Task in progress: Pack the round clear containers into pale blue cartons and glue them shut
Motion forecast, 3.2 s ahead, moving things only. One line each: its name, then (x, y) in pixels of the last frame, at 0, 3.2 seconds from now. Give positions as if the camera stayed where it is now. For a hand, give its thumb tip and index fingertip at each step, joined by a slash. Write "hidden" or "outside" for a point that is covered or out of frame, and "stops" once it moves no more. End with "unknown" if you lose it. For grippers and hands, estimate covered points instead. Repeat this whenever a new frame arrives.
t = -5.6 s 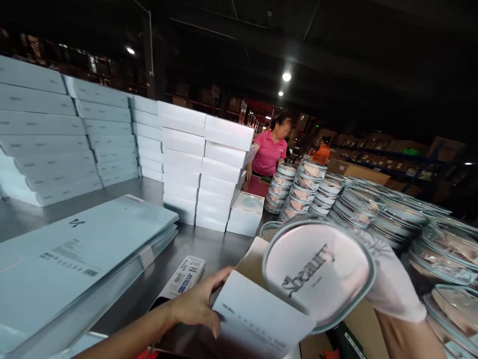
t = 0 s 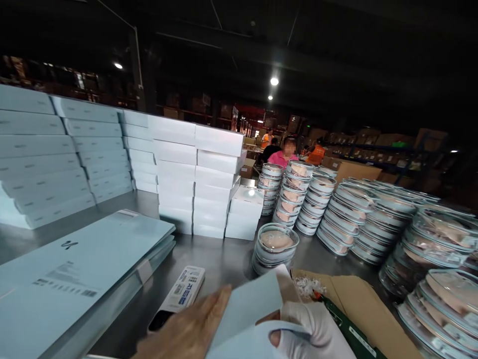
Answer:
pale blue carton: (243, 321) outside
left hand: outside/(238, 294) outside/(221, 351)
right hand: (274, 326)/(264, 338) outside/(347, 347)

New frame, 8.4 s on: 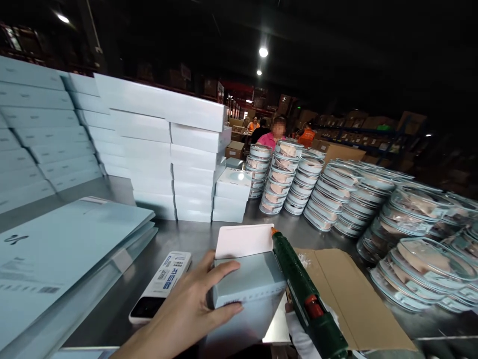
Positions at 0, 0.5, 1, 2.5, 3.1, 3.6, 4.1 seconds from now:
pale blue carton: (246, 284) (238, 291) (234, 292) (237, 169) stops
pale blue carton: (56, 254) (56, 254) (56, 254) hidden (161, 310) (224, 269) (236, 275)
left hand: (234, 302)/(239, 265) (209, 317)/(225, 275) (206, 309)/(207, 263) unknown

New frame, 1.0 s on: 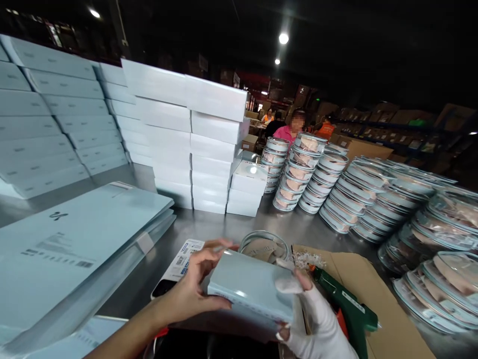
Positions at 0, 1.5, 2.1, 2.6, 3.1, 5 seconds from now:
pale blue carton: (250, 289) (255, 164) stops
pale blue carton: (75, 239) hidden (188, 314) (249, 272) (264, 282) (240, 337)

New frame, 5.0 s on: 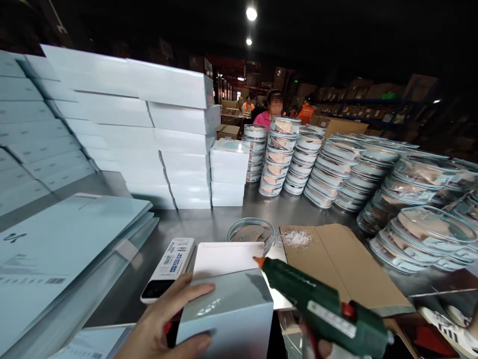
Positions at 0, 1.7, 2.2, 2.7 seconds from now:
pale blue carton: (226, 309) (235, 344) (242, 303) (246, 276)
round clear container: (250, 234) (250, 234) (255, 229) (288, 232)
left hand: (201, 331)/(205, 288) outside/(228, 307) unknown

